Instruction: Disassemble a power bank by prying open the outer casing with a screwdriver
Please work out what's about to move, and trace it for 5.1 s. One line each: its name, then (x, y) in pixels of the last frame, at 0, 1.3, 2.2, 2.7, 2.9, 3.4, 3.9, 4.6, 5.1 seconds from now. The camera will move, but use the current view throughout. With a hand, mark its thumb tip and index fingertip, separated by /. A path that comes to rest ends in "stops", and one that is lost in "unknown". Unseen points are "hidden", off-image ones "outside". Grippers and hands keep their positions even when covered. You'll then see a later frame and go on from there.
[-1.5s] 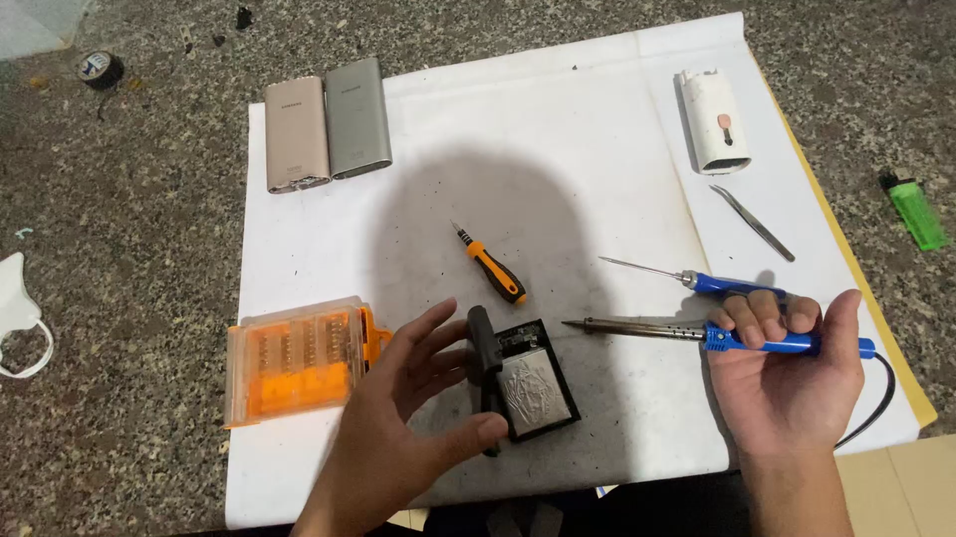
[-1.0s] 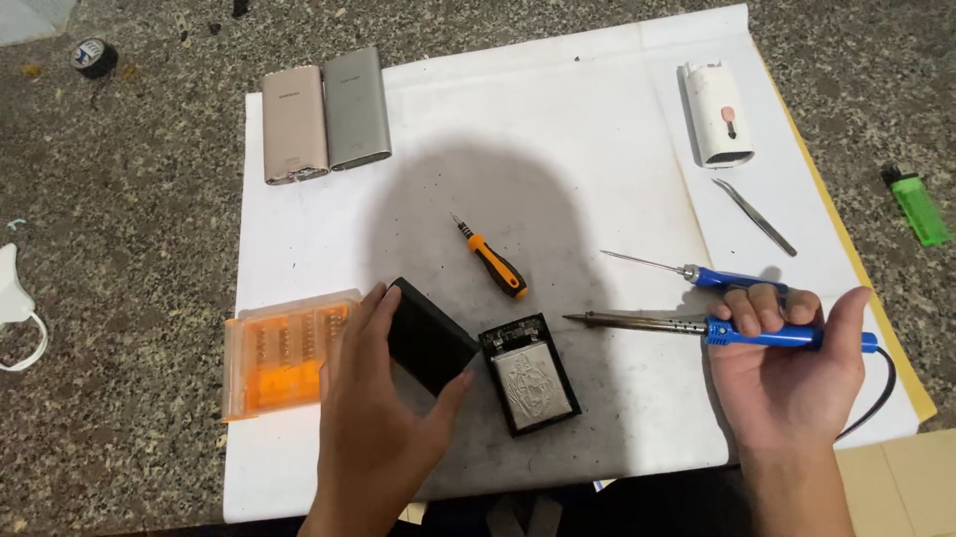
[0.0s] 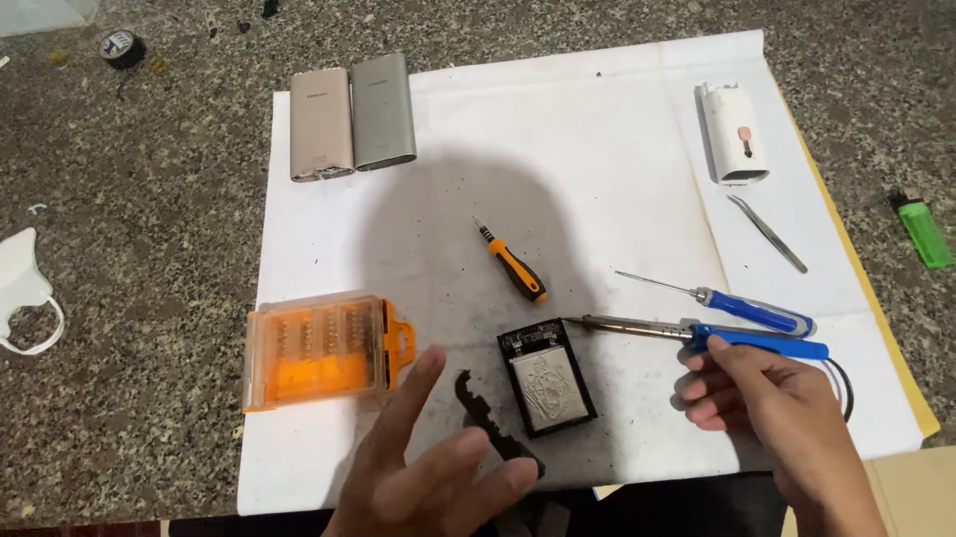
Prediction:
black power bank cover: (496, 428) (578, 426) (551, 376) (553, 384) (554, 383) (555, 380) (550, 380) (561, 380) (549, 395)
black power bank body: (547, 377) (547, 377) hidden hidden hidden hidden hidden (586, 366) (558, 376)
left hand: (487, 472)/(529, 469) (602, 517)/(553, 378) (553, 436)/(548, 318) (557, 441)/(551, 316) (554, 437)/(545, 304) (562, 440)/(546, 305) (548, 444)/(549, 317) (559, 424)/(560, 336) (516, 391)/(524, 354)
right hand: (714, 338)/(688, 364) (607, 470)/(601, 415) (623, 406)/(644, 357) (591, 441)/(627, 369) (588, 439)/(610, 381) (584, 433)/(602, 390) (581, 421)/(594, 380) (546, 407)/(569, 344) (538, 415)/(569, 362)

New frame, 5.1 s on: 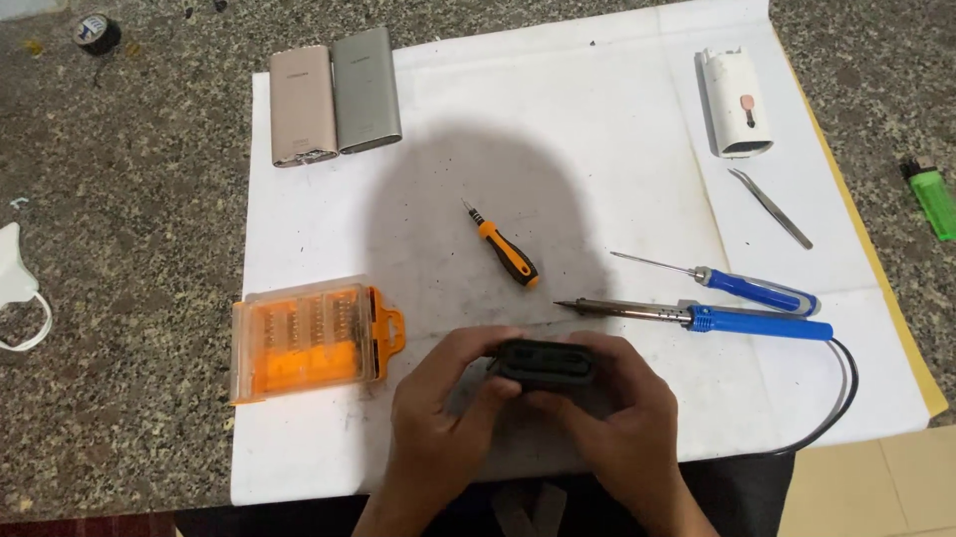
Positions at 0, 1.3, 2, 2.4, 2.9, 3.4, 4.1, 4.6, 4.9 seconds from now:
black power bank cover: (544, 379) (524, 392) stops
black power bank body: (544, 361) (524, 377) stops
left hand: (507, 376)/(516, 338) (512, 394)/(512, 358) (510, 394)/(510, 359) (511, 387)/(509, 360) (510, 397)/(474, 321) (457, 373)/(416, 309) (424, 355)/(443, 324) (514, 404)/(518, 359) (517, 392)/(517, 358)
right hand: (534, 399)/(565, 345) (542, 408)/(548, 356) (536, 397)/(538, 360) (537, 394)/(544, 360) (529, 406)/(538, 357) stops

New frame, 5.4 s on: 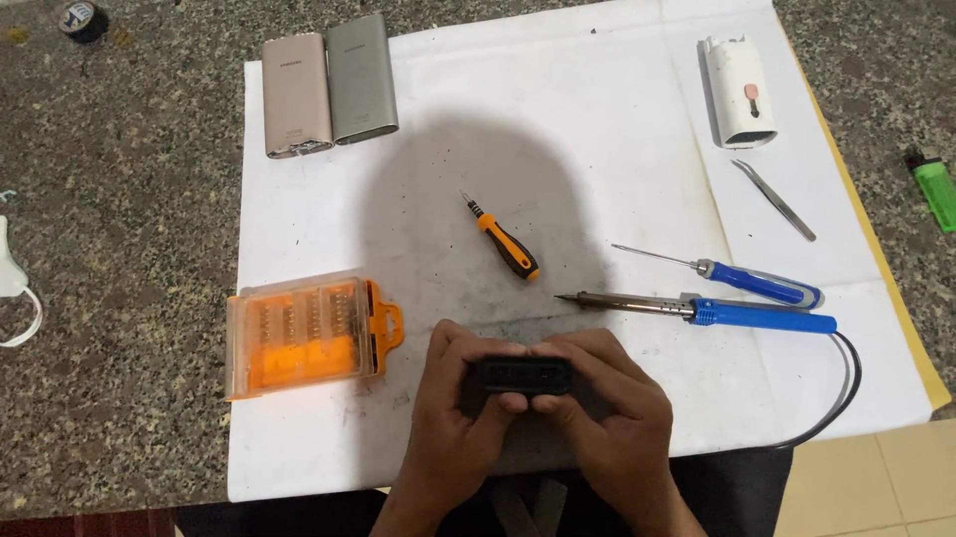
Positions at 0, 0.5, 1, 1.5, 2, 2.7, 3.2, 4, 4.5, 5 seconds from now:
black power bank cover: (524, 388) (525, 388) (527, 380) (564, 356) (552, 370) (529, 407) (541, 403) (511, 398) (523, 400) (531, 402)
black power bank body: (524, 373) (525, 373) (527, 365) (573, 335) (555, 353) (531, 395) (543, 392) (511, 383) (526, 388) (533, 389)
left hand: (522, 388)/(516, 356) (524, 388)/(517, 353) (522, 375)/(516, 349) (537, 377)/(532, 327) (520, 379)/(471, 312) (575, 428)/(551, 363) (577, 409)/(556, 368) (469, 402)/(467, 362) (520, 405)/(517, 364) (528, 406)/(519, 363)
right hand: (536, 391)/(540, 350) (541, 395)/(538, 352) (539, 380)/(543, 346) (601, 337)/(597, 310) (575, 398)/(605, 332) (535, 417)/(549, 366) (544, 416)/(540, 372) (530, 421)/(548, 372) (537, 412)/(549, 369) (540, 403)/(551, 374)

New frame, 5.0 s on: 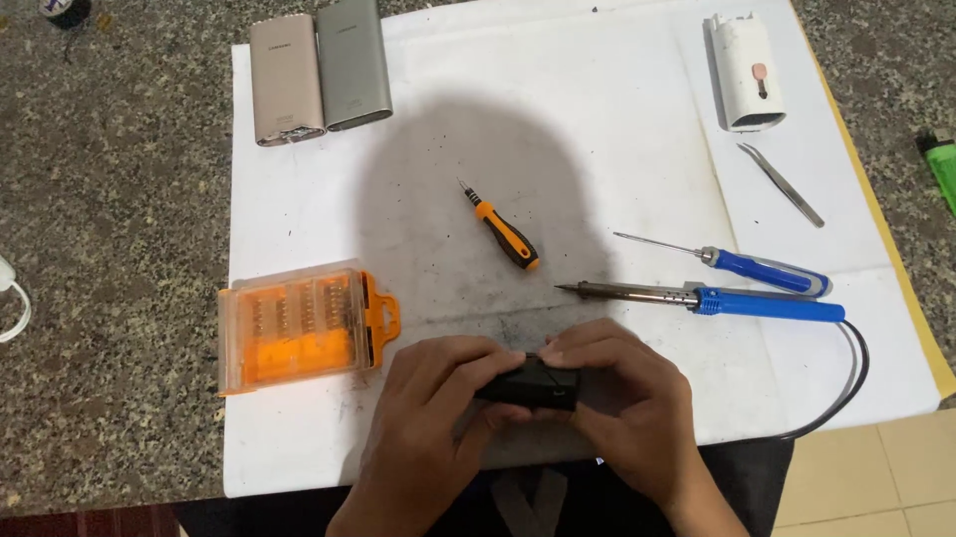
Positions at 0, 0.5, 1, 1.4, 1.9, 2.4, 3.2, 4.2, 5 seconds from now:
black power bank cover: (530, 397) (541, 395) (543, 401) (538, 401) (549, 406) (553, 410) (544, 401) (507, 391) (455, 375)
black power bank body: (532, 383) (544, 383) (544, 389) (546, 387) (549, 391) (553, 395) (544, 386) (504, 370) (463, 363)
left hand: (527, 401)/(517, 357) (547, 404)/(543, 356) (547, 399)/(541, 366) (527, 407)/(520, 371) (540, 410)/(537, 363) (542, 406)/(543, 372) (535, 405)/(535, 360) (487, 387)/(499, 358) (399, 352)/(414, 326)
right hand: (539, 397)/(550, 367) (559, 397)/(550, 361) (571, 406)/(547, 369) (544, 405)/(549, 355) (554, 423)/(558, 364) (552, 423)/(561, 372) (558, 410)/(555, 362) (525, 388)/(517, 355) (462, 427)/(480, 336)

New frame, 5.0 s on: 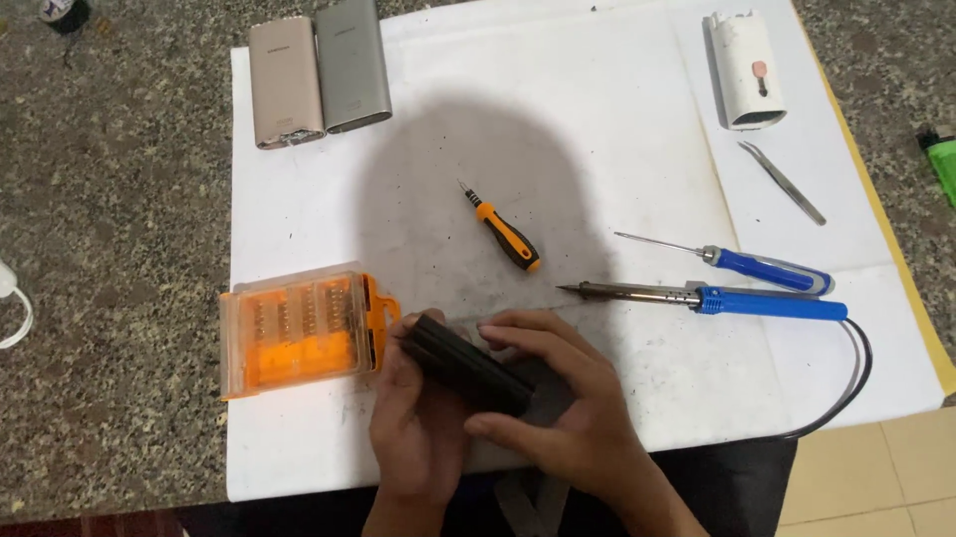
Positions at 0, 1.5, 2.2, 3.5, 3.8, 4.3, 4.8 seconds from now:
black power bank cover: (462, 374) (519, 422) (526, 423) (496, 414) (481, 398) (488, 398) (489, 393)
black power bank body: (469, 362) (513, 384) (528, 393) (495, 399) (475, 388) (483, 388) (485, 382)
blue-handled screwdriver: (723, 257) (723, 257) (723, 257) (723, 257) (723, 257) (671, 290) (655, 319)
left hand: (405, 351)/(419, 326) (494, 398)/(545, 356) (562, 455)/(576, 340) (557, 445)/(551, 362) (543, 396)/(530, 346) (552, 399)/(529, 341) (548, 391)/(527, 338)
right hand: (469, 426)/(486, 335) (504, 398)/(561, 420) (510, 405)/(516, 413) (557, 433)/(567, 421) (743, 265)/(771, 234) (694, 305)/(672, 276) (693, 328)/(656, 293)

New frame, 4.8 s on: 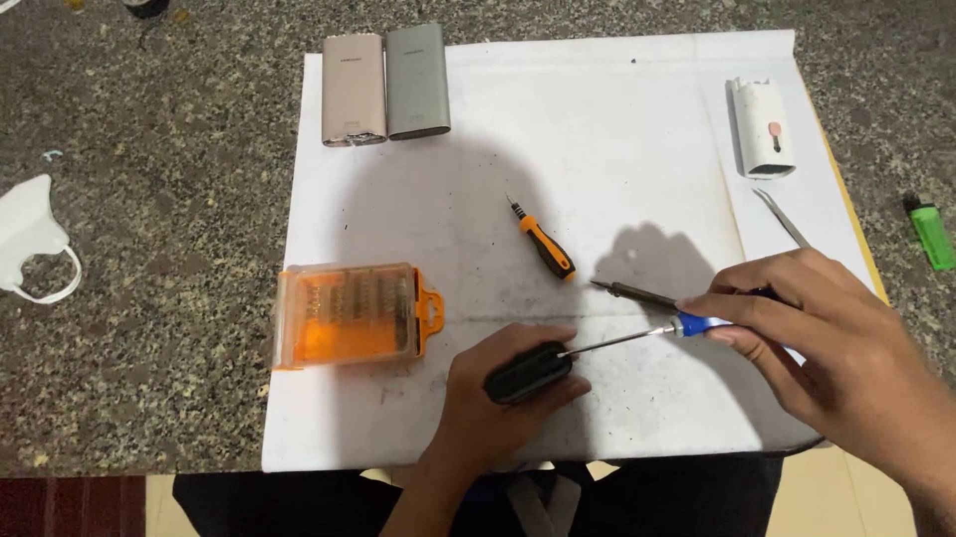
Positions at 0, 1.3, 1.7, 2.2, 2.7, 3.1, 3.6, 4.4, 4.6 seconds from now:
black power bank body: (527, 371) (528, 371) (530, 373) (527, 371) (526, 369) (526, 371) (524, 372) (529, 352) (539, 348)
blue-handled screwdriver: (689, 324) (690, 317) (695, 337) (685, 312) (688, 320) (716, 329) (666, 332) (689, 266) (689, 266)
left hand: (585, 384)/(569, 335) (584, 385)/(574, 341) (588, 387)/(576, 341) (584, 382)/(574, 341) (584, 381)/(573, 340) (585, 385)/(574, 341) (582, 388)/(571, 338) (529, 350)/(533, 318) (533, 362)/(542, 323)
right hand: (720, 335)/(689, 302) (718, 316)/(685, 297) (686, 344)/(653, 324) (723, 303)/(682, 299) (719, 321)/(685, 304) (751, 336)/(707, 304) (696, 341)/(661, 318) (597, 362)/(589, 308) (550, 355)/(536, 305)

